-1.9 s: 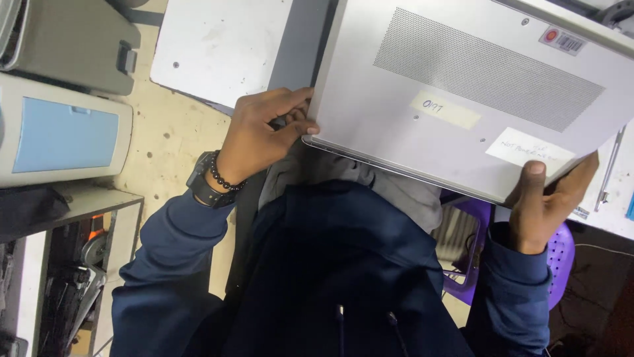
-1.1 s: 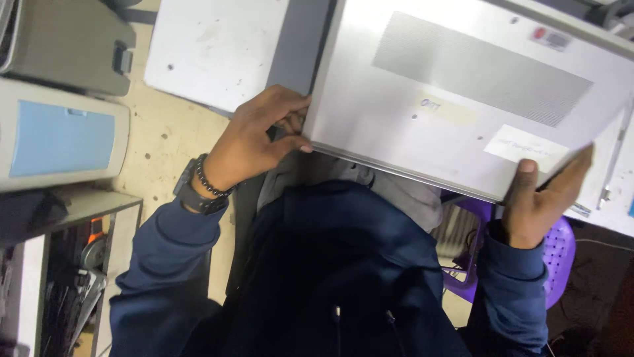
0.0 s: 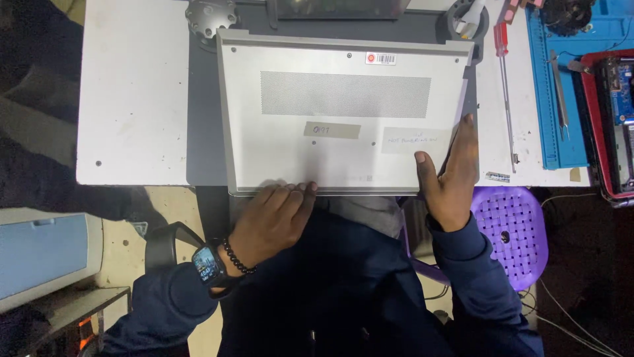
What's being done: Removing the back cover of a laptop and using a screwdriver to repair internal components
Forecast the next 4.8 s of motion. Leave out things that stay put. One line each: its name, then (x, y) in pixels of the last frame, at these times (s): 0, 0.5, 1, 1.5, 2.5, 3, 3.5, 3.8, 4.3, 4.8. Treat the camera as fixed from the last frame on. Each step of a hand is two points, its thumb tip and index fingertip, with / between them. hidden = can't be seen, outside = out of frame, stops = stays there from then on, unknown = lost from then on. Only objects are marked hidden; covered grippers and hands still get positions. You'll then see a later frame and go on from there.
silver laptop: (345, 117) (343, 116) (341, 119) (338, 122) (338, 123) stops
left hand: (305, 199)/(309, 193) (308, 192)/(310, 194) (305, 204)/(310, 192) (303, 206)/(312, 192) (287, 90)/(272, 38) (285, 83)/(282, 51) (286, 77)/(282, 43) (286, 77)/(281, 47) (279, 70)/(274, 49) (277, 72)/(274, 57)
right hand: (419, 155)/(462, 120) (417, 152)/(457, 113) (415, 151)/(457, 114) (411, 153)/(431, 116) (408, 162)/(423, 109) (385, 135)/(403, 84) (385, 104)/(405, 57) (386, 104)/(419, 49) (382, 106)/(414, 52) (383, 108)/(414, 52)

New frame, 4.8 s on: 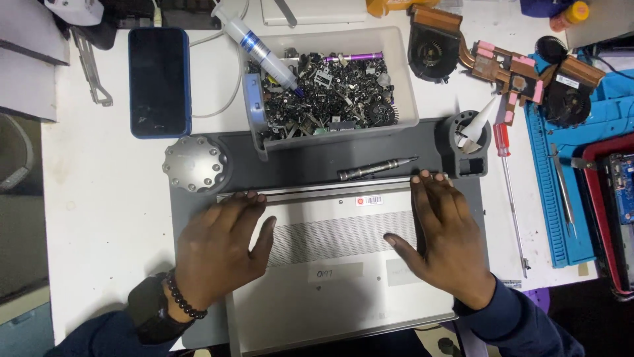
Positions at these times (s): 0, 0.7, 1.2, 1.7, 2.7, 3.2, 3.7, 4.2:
left hand: (269, 220)/(264, 202) (261, 201)/(268, 196) (279, 222)/(280, 199) (291, 236)/(289, 192) (294, 236)/(288, 193) (293, 238)/(288, 191) (289, 236)/(288, 192) (289, 234)/(288, 191)
right hand: (387, 239)/(415, 179) (386, 239)/(405, 178) (383, 237)/(394, 176) (391, 242)/(406, 175) (389, 272)/(402, 217) (404, 263)/(410, 224) (403, 286)/(415, 239) (389, 293)/(409, 234)

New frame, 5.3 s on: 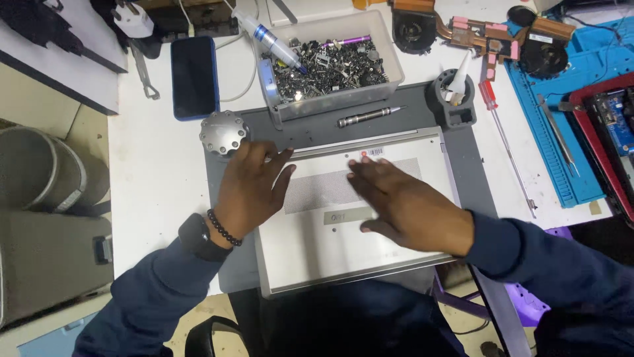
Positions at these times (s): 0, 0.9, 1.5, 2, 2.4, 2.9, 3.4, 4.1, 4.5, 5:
left hand: (292, 167)/(290, 150) (253, 171)/(253, 171) (256, 181)/(250, 170) (255, 176)/(249, 165) (300, 199)/(295, 166) (335, 224)/(328, 158) (339, 212)/(326, 161) (330, 209)/(324, 222) (330, 206)/(325, 224) (334, 202)/(324, 230)
right hand: (360, 227)/(350, 178) (268, 165)/(261, 163) (267, 167)/(256, 164) (289, 170)/(276, 159) (361, 192)/(347, 156) (362, 189)/(349, 153) (359, 197)/(342, 154) (243, 170)/(228, 162) (249, 166)/(236, 158) (243, 172)/(238, 157)

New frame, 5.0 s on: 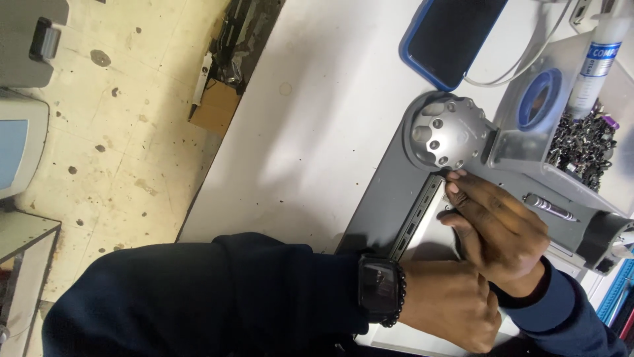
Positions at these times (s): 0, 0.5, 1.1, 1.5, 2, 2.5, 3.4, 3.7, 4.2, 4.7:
left hand: (485, 297)/(457, 316) (491, 289)/(469, 284) (477, 331)/(501, 292) (483, 354)/(527, 289) (481, 340)/(518, 296) outside/(495, 306) (447, 354)/(480, 290) (459, 346)/(480, 317) (424, 305)/(449, 300) (454, 296)/(458, 294)
right hand: (443, 214)/(448, 188) (468, 238)/(458, 199) (491, 318)/(501, 264) outside/(498, 306) outside/(500, 311) outside/(506, 315) outside/(503, 349) outside outside (581, 346)/(605, 341)

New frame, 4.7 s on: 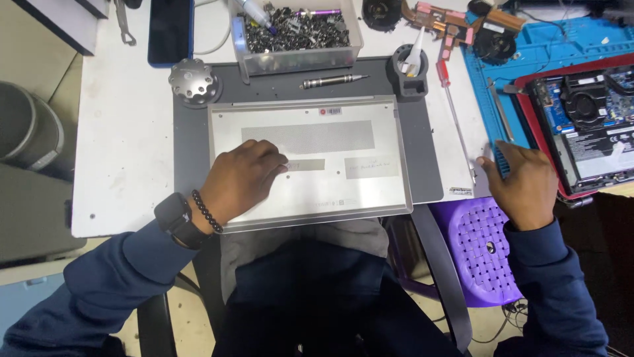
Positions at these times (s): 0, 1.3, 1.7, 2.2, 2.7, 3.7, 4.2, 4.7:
long red-handled screwdriver: (457, 119) (457, 119) (464, 121) (504, 128) (473, 154) (384, 125) (407, 103) (425, 137)
left hand: (279, 167)/(282, 164) (287, 175)/(284, 172) (286, 175)/(287, 174) (303, 185)/(303, 166) (305, 193)/(309, 168) (295, 228)/(294, 211) stops
right hand: (481, 160)/(497, 142) (465, 153)/(470, 143) (472, 148)/(474, 149) (469, 191)/(473, 172) (406, 203)/(410, 197) (340, 175)/(341, 147) (369, 143)/(374, 119) (406, 151)/(405, 138)

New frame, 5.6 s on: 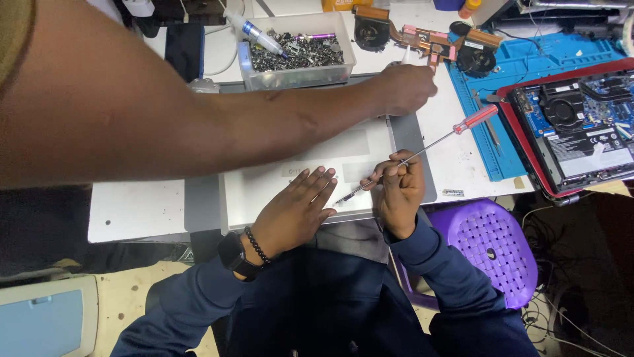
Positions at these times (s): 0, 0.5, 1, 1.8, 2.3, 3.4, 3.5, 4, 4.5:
long red-handled screwdriver: (418, 154) (424, 156) (425, 157) (436, 163) (431, 162) stops
left hand: (336, 211)/(336, 181) (337, 227)/(341, 193) (338, 224)/(325, 176) (341, 224)/(343, 189) stops
right hand: (396, 168)/(394, 157) (397, 171)/(395, 161) (401, 172)/(395, 160) (410, 171)/(405, 157) (405, 172)/(401, 157) stops

